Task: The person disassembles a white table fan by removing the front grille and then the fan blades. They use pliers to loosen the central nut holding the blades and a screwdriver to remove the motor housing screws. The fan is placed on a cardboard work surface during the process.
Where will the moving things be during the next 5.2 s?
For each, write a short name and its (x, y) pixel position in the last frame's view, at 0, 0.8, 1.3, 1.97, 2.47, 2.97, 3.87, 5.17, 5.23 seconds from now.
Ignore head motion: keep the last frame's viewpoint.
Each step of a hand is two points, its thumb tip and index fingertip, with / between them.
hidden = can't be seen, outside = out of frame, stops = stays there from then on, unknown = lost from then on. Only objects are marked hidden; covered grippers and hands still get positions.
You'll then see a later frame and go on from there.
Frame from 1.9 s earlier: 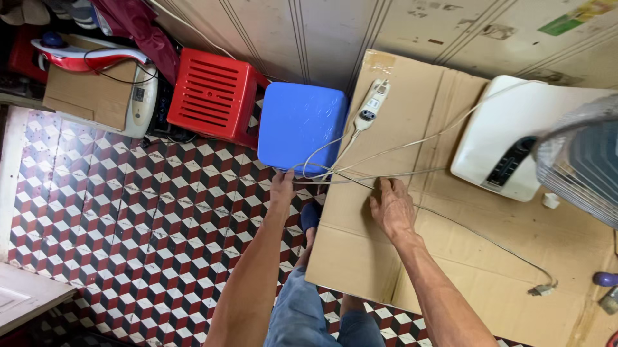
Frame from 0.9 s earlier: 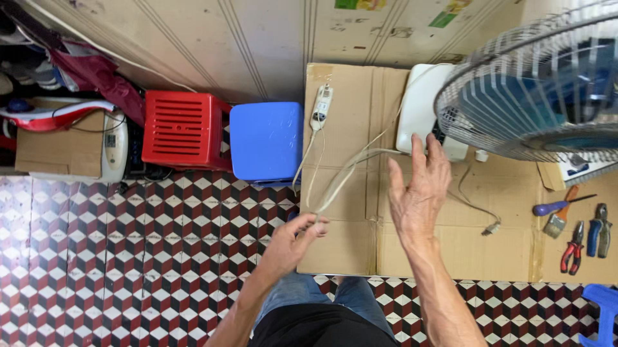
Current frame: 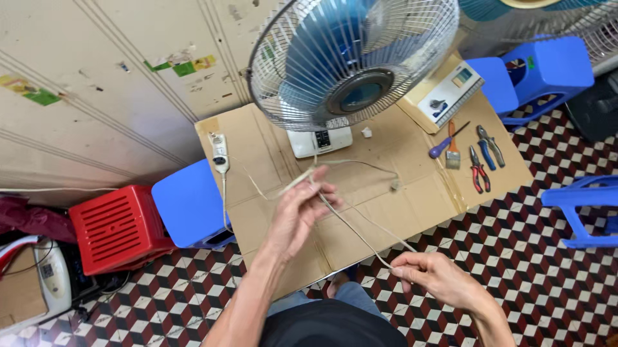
white table fan with blue blades: (350, 77) (350, 77) (350, 77) (350, 77) (350, 52) (336, 42) (236, 120) (345, 54) (344, 52)
white power cord with plug: (295, 185) (339, 213) (323, 205) (289, 166) stops
grey power cord with plug: (372, 222) (365, 233) (405, 231) (426, 181) (426, 175) (434, 167) (393, 160) (434, 75) (436, 74)
left hand: (317, 182)/(327, 166) (394, 269)/(392, 270) (325, 211)/(326, 182) outside outside outside (133, 27)/(136, 52) outside outside
right hand: (399, 269)/(394, 276) (360, 228)/(350, 228) (415, 244)/(407, 240) (434, 180)/(430, 191) (419, 179)/(411, 183) (449, 185)/(446, 191) (362, 177)/(360, 177) (442, 83)/(433, 67) (438, 81)/(428, 71)

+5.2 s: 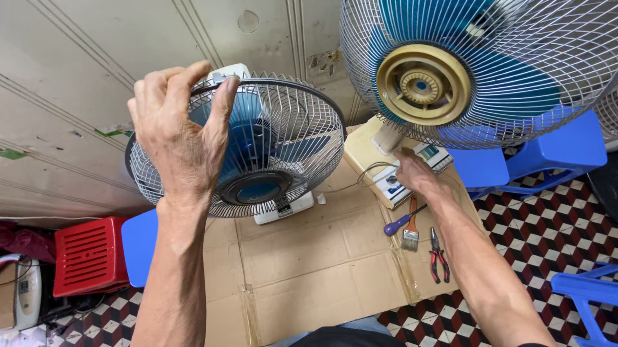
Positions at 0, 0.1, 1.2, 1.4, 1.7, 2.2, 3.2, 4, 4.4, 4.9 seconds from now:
white table fan with blue blades: (251, 159) (246, 160) (278, 174) stops
white power strip: hidden hidden (161, 213) (180, 213) (189, 211) (191, 211) (199, 211) (207, 210) (210, 211) (214, 210)
white power cord with plug: (211, 246) (211, 246) (211, 246) (211, 246) (182, 244) (189, 243) (188, 241) (186, 242) (190, 246) (193, 238)
grey power cord with plug: (377, 169) (377, 168) (392, 184) stops
left hand: (231, 90)/(203, 74) (225, 101)/(191, 78) (170, 235)/(155, 226) (191, 228)/(173, 215) (196, 228)/(181, 214) (196, 228)/(181, 215) (192, 227)/(184, 214) (194, 228)/(187, 213) stops
right hand: (398, 169)/(393, 151) (394, 167)/(388, 153) (201, 230)/(203, 221) (191, 211)/(193, 198) (190, 207)/(193, 198) (197, 210)/(195, 203) (195, 207)/(195, 203) (195, 207)/(196, 202) (198, 208)/(201, 205) (199, 210)/(202, 204)

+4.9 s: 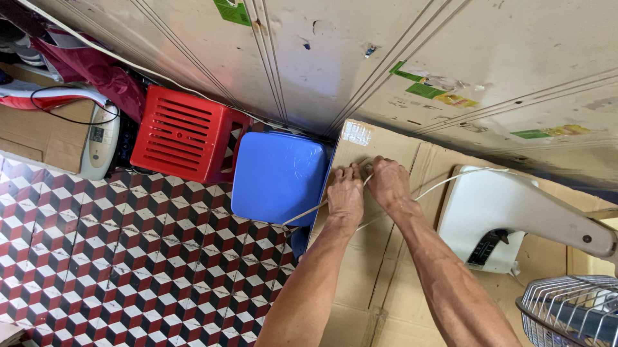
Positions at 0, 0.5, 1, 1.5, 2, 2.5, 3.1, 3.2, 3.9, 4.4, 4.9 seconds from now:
white table fan with blue blades: (550, 251) (550, 251) (550, 251) (550, 251) (550, 251) (550, 251) outside outside outside (532, 329) (502, 298)
white power strip: (363, 169) (361, 175) (354, 179) (352, 160) stops
white power cord with plug: (372, 222) (391, 201) (351, 247) (439, 231) (446, 270) (393, 238) stops
left hand: (353, 187)/(352, 165) (361, 202)/(357, 181) (299, 237)/(304, 236) (443, 275)/(436, 256) (473, 313)/(455, 297) (501, 257)/(475, 206) (497, 262)/(485, 209) (489, 252)/(486, 201) outside/(529, 321) (526, 269)/(435, 230) (505, 248)/(448, 237)
right hand: (371, 175)/(377, 170) (396, 191)/(402, 192) (427, 303)/(432, 307) outside/(440, 324) outside outside outside outside outside outside (542, 341)/(503, 323)

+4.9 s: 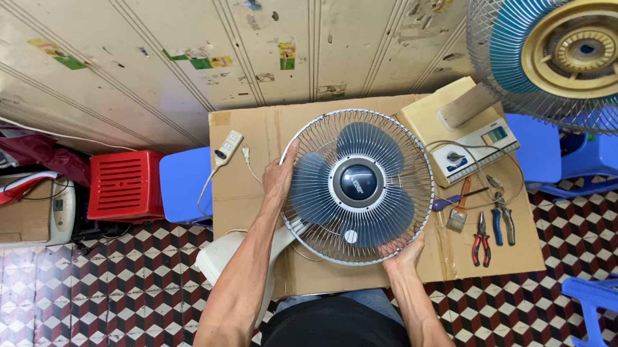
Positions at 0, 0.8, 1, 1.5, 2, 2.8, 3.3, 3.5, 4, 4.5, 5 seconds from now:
left hand: (295, 144)/(293, 165) (270, 223)/(285, 217) (281, 250)/(296, 244) (292, 257)/(297, 245) (362, 260)/(362, 255) (358, 251)/(363, 250) (357, 255)/(362, 255) (356, 258)/(362, 258) (355, 259)/(361, 260) (360, 259)/(363, 262) (363, 260)/(366, 264)
right hand: (422, 222)/(395, 224) (424, 260)/(396, 251) (407, 282)/(381, 273) (408, 257)/(388, 255) (413, 233)/(401, 229) (403, 226)/(395, 235) (407, 237)/(392, 242) (398, 243)/(386, 245) (395, 245)/(375, 247) (400, 250)/(383, 251) (405, 253)/(389, 250)

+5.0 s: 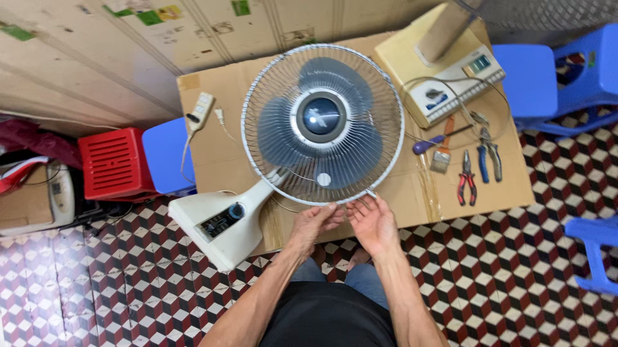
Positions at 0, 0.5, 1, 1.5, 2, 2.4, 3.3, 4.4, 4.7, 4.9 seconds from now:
red and black needle-nose pliers: (466, 179) (466, 179) (466, 179) (466, 179) (466, 179) (466, 179) (466, 179) (466, 180) (462, 192) (454, 188)
left hand: (332, 206)/(338, 209) (258, 172)/(271, 185) (257, 67)/(260, 76) (258, 64)/(266, 82) (250, 78)/(252, 88) (257, 78)/(264, 86) (260, 67)/(268, 74) (264, 74)/(272, 79) (267, 72)/(274, 80) (259, 74)/(265, 82)
right hand: (377, 194)/(360, 194) (408, 191)/(385, 193) (427, 96)/(422, 100) (280, 39)/(285, 43) (259, 90)/(281, 87) (256, 65)/(274, 76) (469, 163)/(466, 168) (459, 186)/(476, 190) (465, 189)/(465, 199) (460, 188)/(446, 188)

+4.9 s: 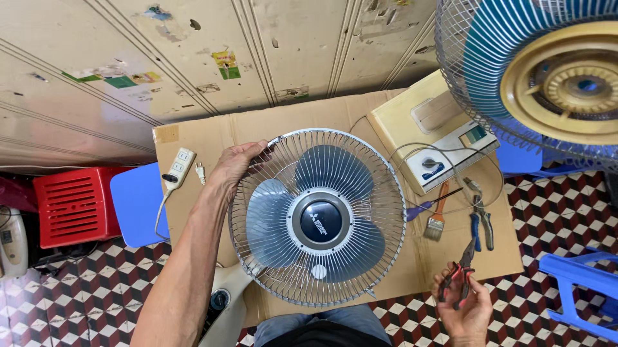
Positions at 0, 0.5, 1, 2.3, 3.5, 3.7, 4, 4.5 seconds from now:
red and black needle-nose pliers: (459, 274) (376, 266) (356, 249) outside (177, 154) (168, 150) (151, 147) (177, 159)
left hand: (263, 143)/(269, 148) (232, 169)/(232, 162) (153, 297)/(151, 280) (54, 264)/(73, 247) (156, 247)/(172, 195) (159, 246)/(179, 205) (167, 241)/(195, 219) (194, 260)/(245, 204)
right hand: (463, 268)/(448, 263) (384, 257)/(363, 256) (366, 239)/(354, 236) (122, 342)/(126, 322) (200, 159)/(205, 150) (197, 156)/(203, 147) (185, 157)/(192, 143) (211, 162)/(197, 157)

